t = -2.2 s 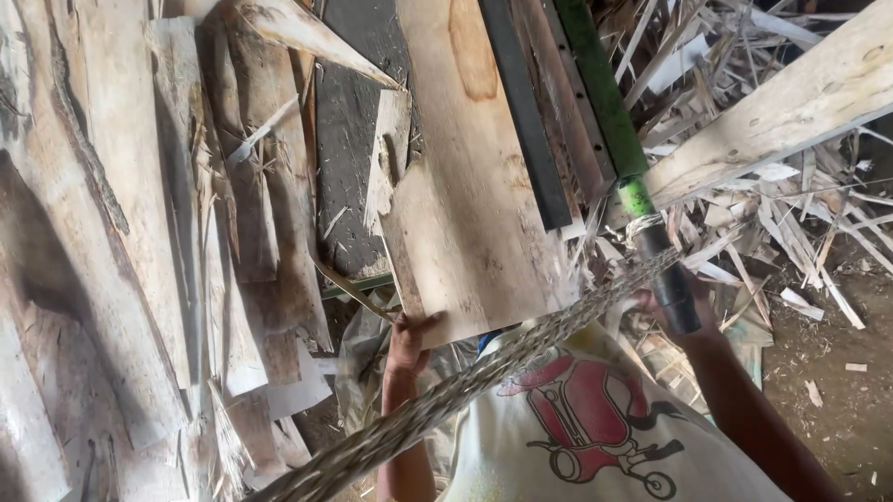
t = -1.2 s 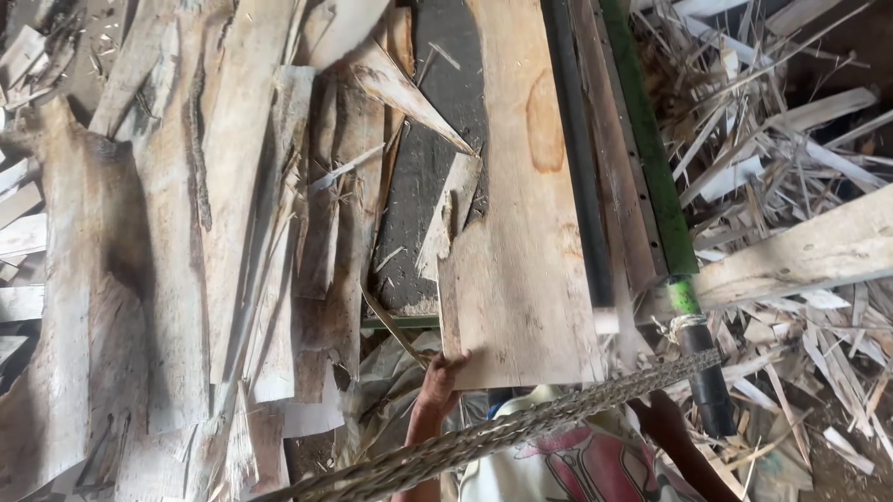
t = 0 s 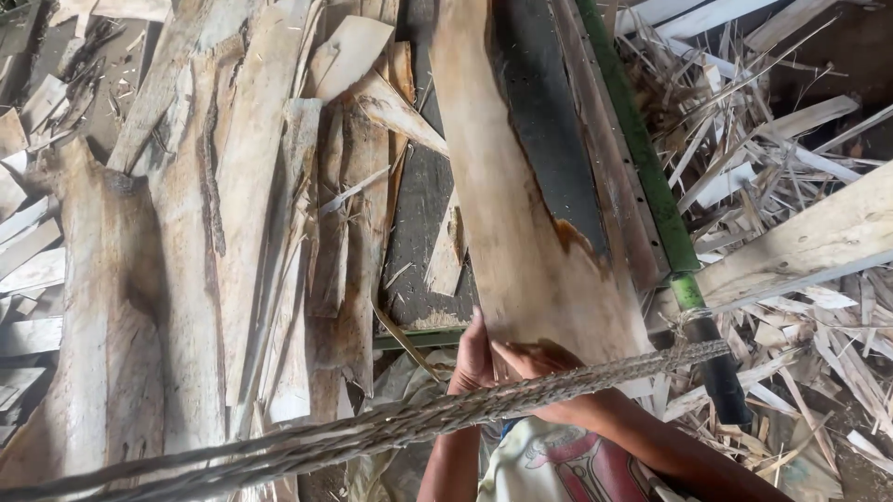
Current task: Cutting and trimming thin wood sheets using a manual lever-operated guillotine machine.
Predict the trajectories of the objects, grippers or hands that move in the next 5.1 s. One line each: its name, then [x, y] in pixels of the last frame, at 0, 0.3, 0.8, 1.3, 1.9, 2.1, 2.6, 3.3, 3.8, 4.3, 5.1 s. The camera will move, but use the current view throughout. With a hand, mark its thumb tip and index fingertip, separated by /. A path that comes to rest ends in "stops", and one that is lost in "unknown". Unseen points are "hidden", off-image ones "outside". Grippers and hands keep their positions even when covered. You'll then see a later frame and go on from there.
green guillotine lever blade with black handle: [649, 174] [649, 174] [649, 174] [649, 174] [648, 157] [645, 147] [619, 154] [604, 193] [596, 200] [594, 208] [630, 206]
long wood sheet with oval knot mark: [509, 223] [501, 229] [502, 238] [503, 234] [511, 227] [517, 227] [553, 225] [562, 228] [556, 210] [551, 209] [519, 233]
left hand: [474, 312]/[520, 312] [500, 345]/[492, 324] [505, 353]/[497, 327] [503, 352]/[493, 325] [518, 387]/[497, 352] [516, 397]/[498, 363] [552, 359]/[549, 328] [562, 326]/[554, 305] [556, 283]/[545, 264] [544, 277]/[531, 254] [511, 311]/[507, 293]
right hand: [510, 382]/[502, 334] [595, 403]/[585, 380] [660, 380]/[651, 359] [708, 378]/[692, 352] [686, 365]/[684, 322] [692, 361]/[688, 318] [680, 363]/[678, 327] [662, 381]/[676, 351] [663, 383]/[680, 340] [662, 387]/[678, 347] [654, 376]/[649, 350]

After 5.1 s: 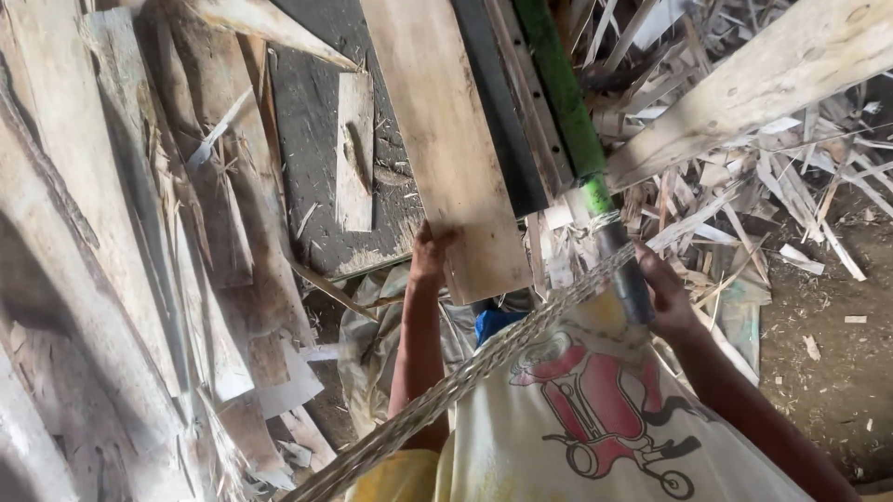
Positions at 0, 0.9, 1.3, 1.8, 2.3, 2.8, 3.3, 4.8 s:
green guillotine lever blade with black handle: [569, 105] [489, 45] [489, 45] [489, 45] [510, 15] [530, 62] [546, 37] [532, 40]
long wood sheet with oval knot mark: [446, 139] [426, 96] [412, 91] [428, 79] [435, 44] [444, 57] [387, 94] [431, 67]
short rectangular wood sheet offcut: [603, 314] [610, 263] [737, 39] [237, 182] stops
left hand: [456, 232]/[449, 212] [451, 232]/[449, 224] [447, 254]/[438, 227] [470, 257]/[450, 226] [488, 197]/[460, 168] [470, 185]/[461, 166] [400, 248]/[364, 207] [477, 224]/[451, 187]
right hand: [614, 273]/[606, 244] [644, 310]/[646, 297] [731, 179]/[748, 181] [446, 141]/[430, 89] [609, 242]/[629, 186] [614, 263]/[616, 202] [631, 249]/[641, 201] [608, 257]/[609, 228]

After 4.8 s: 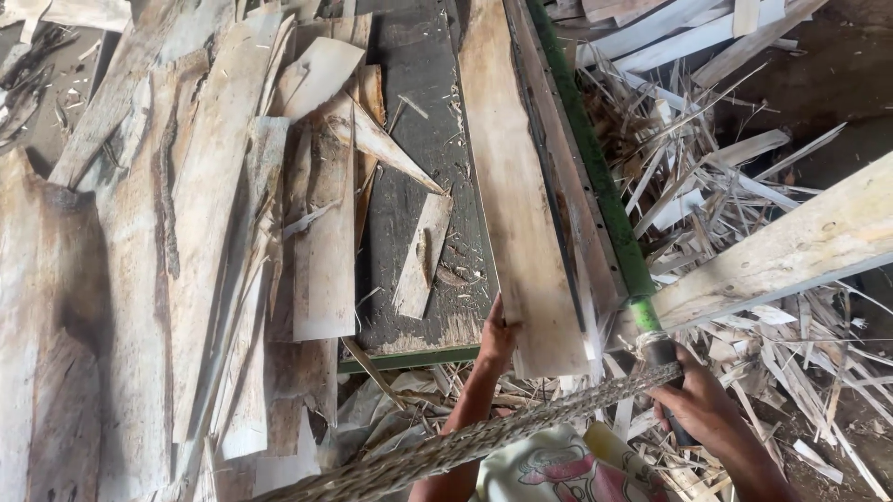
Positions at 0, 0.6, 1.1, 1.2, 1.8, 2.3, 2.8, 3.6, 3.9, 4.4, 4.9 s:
green guillotine lever blade with black handle: [606, 192] [605, 211] [602, 196] [609, 207] [609, 207] [609, 207] [609, 207] hidden hidden hidden hidden
long wood sheet with oval knot mark: [512, 192] [529, 188] [494, 206] [489, 208] [451, 233] [438, 243] [444, 261] [106, 449] outside outside outside
left hand: [520, 326]/[502, 288] [525, 301]/[513, 264] [493, 349]/[494, 320] [505, 355]/[514, 328] [458, 410]/[464, 384] [406, 382]/[431, 370] [457, 312]/[458, 307] [219, 452]/[211, 431] outside [143, 492]/[130, 477] [235, 428]/[224, 411]
right hand: [645, 382]/[647, 356] [643, 402]/[654, 360] [669, 395]/[638, 366] [682, 385]/[623, 361] [562, 406]/[549, 403] [504, 431]/[499, 418] [513, 445]/[512, 424] [432, 408]/[429, 396] [96, 463]/[104, 418] [253, 478]/[251, 465] [384, 370]/[398, 350]

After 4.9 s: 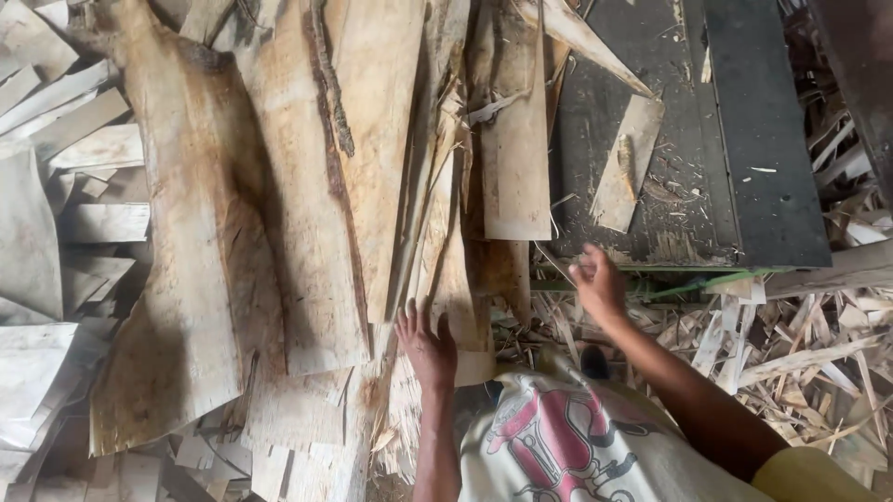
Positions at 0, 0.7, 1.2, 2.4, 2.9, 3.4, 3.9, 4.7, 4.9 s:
green guillotine lever blade with black handle: hidden hidden hidden outside [832, 117] [885, 98] [872, 99] [857, 95] [836, 104]
short rectangular wood sheet offcut: [516, 139] [516, 139] [515, 136] [700, 171] [689, 146] [695, 143] [697, 130] [703, 133] [715, 126]
left hand: [442, 313]/[426, 297] [456, 332]/[445, 309] [454, 334]/[443, 310] [612, 180]/[608, 180] [625, 153]/[621, 150] [618, 150]/[621, 148] [643, 161]/[600, 144] [663, 158]/[662, 171] [685, 161]/[672, 159]
right hand: [571, 269]/[583, 250] [538, 257]/[558, 230] [534, 219]/[551, 205] outside [849, 299]/[871, 263] outside [885, 279]/[888, 265] [887, 286]/[891, 259] [862, 287]/[870, 256]

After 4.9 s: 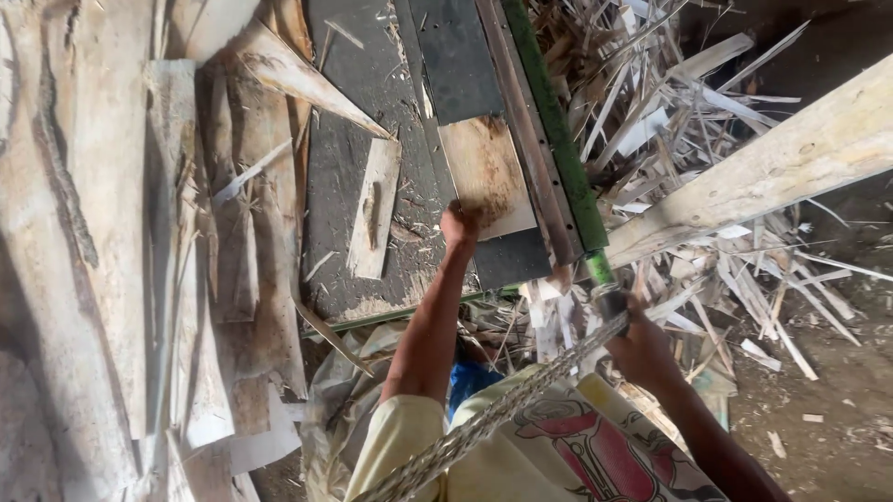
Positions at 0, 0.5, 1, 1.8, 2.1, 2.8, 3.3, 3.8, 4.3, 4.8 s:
short rectangular wood sheet offcut: [487, 176] [496, 165] [443, 193] [328, 373] outside hidden hidden hidden hidden hidden
large curved tapering wood sheet: [25, 390] [25, 390] [25, 390] [25, 390] [25, 390] outside outside [206, 309] [237, 315] [246, 297]
left hand: [478, 208]/[470, 205] [492, 201]/[477, 198] [449, 232]/[439, 225] [344, 425]/[328, 394] outside outside outside outside outside/[174, 501] [154, 454]/[156, 429]
right hand: [607, 333]/[616, 298] [614, 333]/[629, 305] [601, 332]/[613, 309] [497, 367]/[494, 367] [411, 406]/[405, 401] [389, 434]/[384, 424] [320, 466]/[322, 444] [285, 371]/[274, 358] [301, 410]/[299, 372] [296, 477]/[320, 413]

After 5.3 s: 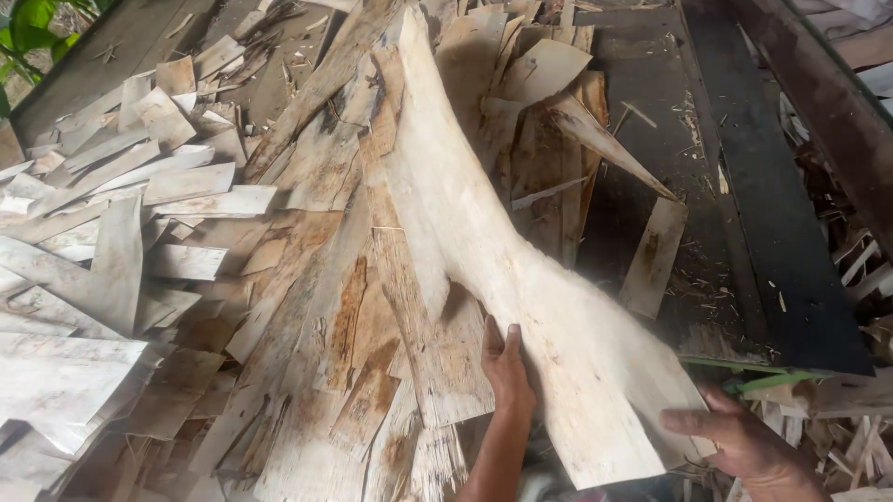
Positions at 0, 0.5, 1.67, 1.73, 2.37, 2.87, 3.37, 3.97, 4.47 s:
green guillotine lever blade with black handle: [844, 91] [844, 91] [844, 91] [844, 91] [844, 91] [844, 91] [844, 91] outside outside
large curved tapering wood sheet: [502, 272] [557, 270] [640, 288] [645, 288] [735, 262] [886, 183] [846, 215] [831, 222] [823, 203]
left hand: [516, 330]/[493, 319] [494, 326]/[483, 311] [502, 315]/[473, 304] [533, 313]/[501, 301] [690, 197]/[658, 201] [785, 246]/[807, 252] [755, 381]/[753, 379] [777, 402]/[769, 394] [768, 325]/[751, 321]
right hand: [680, 411]/[661, 380] [782, 390]/[694, 361] unknown

